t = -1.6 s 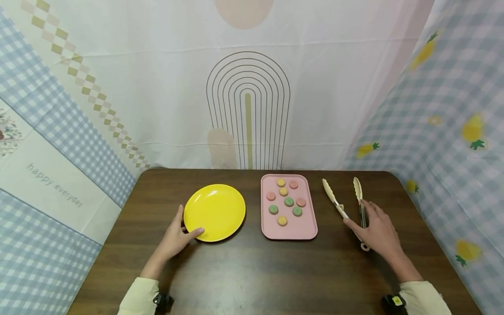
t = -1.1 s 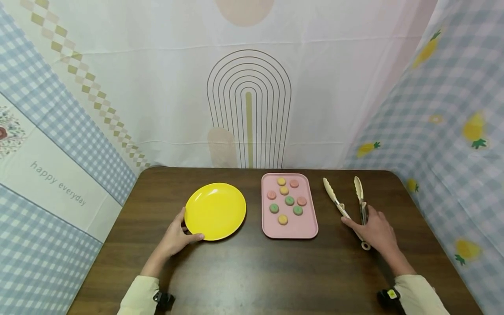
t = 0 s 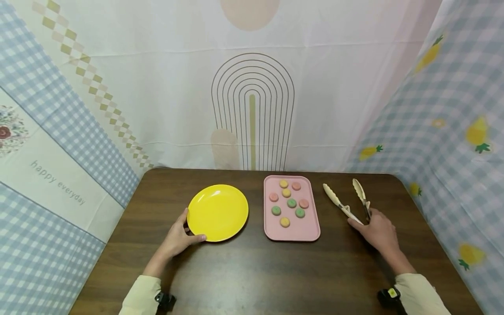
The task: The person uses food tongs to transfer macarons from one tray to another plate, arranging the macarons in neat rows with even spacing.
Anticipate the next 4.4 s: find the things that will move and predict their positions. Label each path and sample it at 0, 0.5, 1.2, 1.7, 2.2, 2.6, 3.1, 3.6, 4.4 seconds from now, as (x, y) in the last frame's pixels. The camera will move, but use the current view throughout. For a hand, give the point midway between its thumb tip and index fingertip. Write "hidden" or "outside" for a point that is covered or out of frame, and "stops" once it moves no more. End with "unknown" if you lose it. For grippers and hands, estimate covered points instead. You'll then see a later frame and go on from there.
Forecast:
cream-tipped metal tongs: (356, 210) (359, 207) (345, 214) (329, 220) (319, 226) (319, 229) (318, 229) (308, 213) (253, 195)
yellow macaron: (285, 222) (285, 222) (285, 222) (285, 222) (285, 222) (285, 222) (285, 221) (274, 203) (225, 192)
right hand: (360, 215) (369, 217) (357, 223) (341, 229) (333, 235) (333, 235) (332, 235) (320, 220) (271, 203)

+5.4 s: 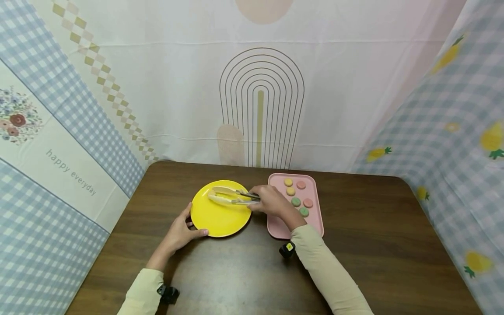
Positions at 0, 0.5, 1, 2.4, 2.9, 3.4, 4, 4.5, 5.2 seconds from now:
cream-tipped metal tongs: (238, 197) (247, 196) (286, 194) (335, 224) (335, 224) (333, 223) (309, 207) (280, 198) (250, 196)
green macaron: (304, 212) (304, 212) (304, 212) (304, 212) (304, 210) (302, 206) (278, 192) (251, 189) (224, 191)
right hand: (250, 200) (261, 201) (299, 203) (348, 233) (348, 234) (345, 232) (321, 215) (294, 206) (263, 201)

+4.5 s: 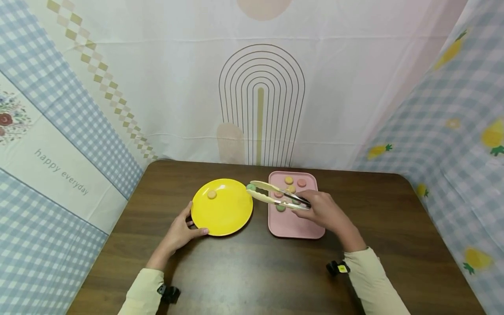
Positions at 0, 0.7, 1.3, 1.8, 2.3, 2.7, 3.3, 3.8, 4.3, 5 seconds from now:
cream-tipped metal tongs: (281, 197) (251, 195) (246, 196) (251, 194) (275, 189) (305, 191) (338, 202) (340, 209) stops
green macaron: (251, 187) (224, 190) (222, 193) stops
right hand: (295, 205) (264, 200) (258, 200) (265, 200) (288, 198) (319, 200) (351, 212) (354, 218) stops

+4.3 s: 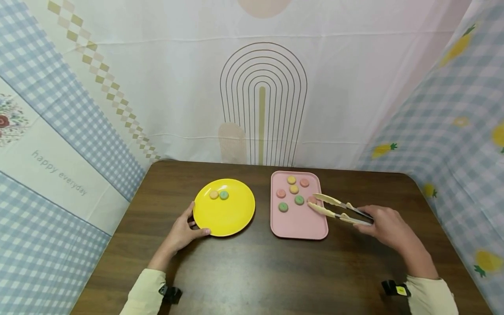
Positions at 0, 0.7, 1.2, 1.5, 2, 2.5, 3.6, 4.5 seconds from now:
cream-tipped metal tongs: (343, 210) (343, 209) (336, 203) (323, 198) (294, 194) (270, 194) (268, 194) (313, 204)
pink macaron: (312, 199) (312, 197) (305, 190) (290, 185) (262, 184) (241, 188) (235, 194) (235, 194)
right hand: (357, 219) (357, 219) (350, 214) (337, 207) (307, 200) (284, 202) (282, 201) (327, 213)

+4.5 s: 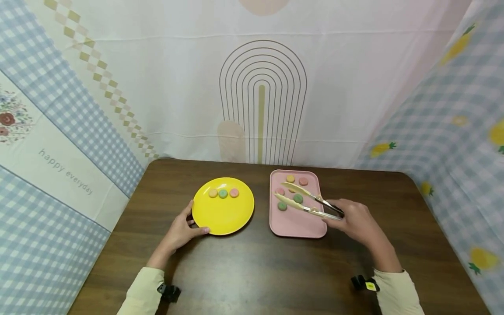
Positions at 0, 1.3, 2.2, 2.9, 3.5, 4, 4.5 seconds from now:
cream-tipped metal tongs: (312, 202) (313, 218) (304, 205) (264, 202) (242, 206) stops
green macaron: (282, 206) (283, 205) (272, 192) (234, 194) (214, 202) (212, 203) (210, 205)
right hand: (326, 211) (327, 226) (317, 215) (278, 209) (257, 210) (253, 209) (258, 210)

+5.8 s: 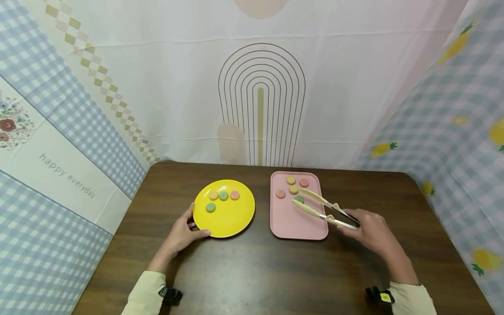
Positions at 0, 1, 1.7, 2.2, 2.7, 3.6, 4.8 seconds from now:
cream-tipped metal tongs: (330, 211) (329, 215) (325, 209) (289, 200) (265, 204) (251, 210) (307, 191)
green macaron: (299, 199) (300, 200) (293, 193) (259, 189) (234, 196) (223, 206) (223, 206)
right hand: (343, 219) (343, 223) (338, 218) (304, 210) (279, 208) (265, 215) (321, 196)

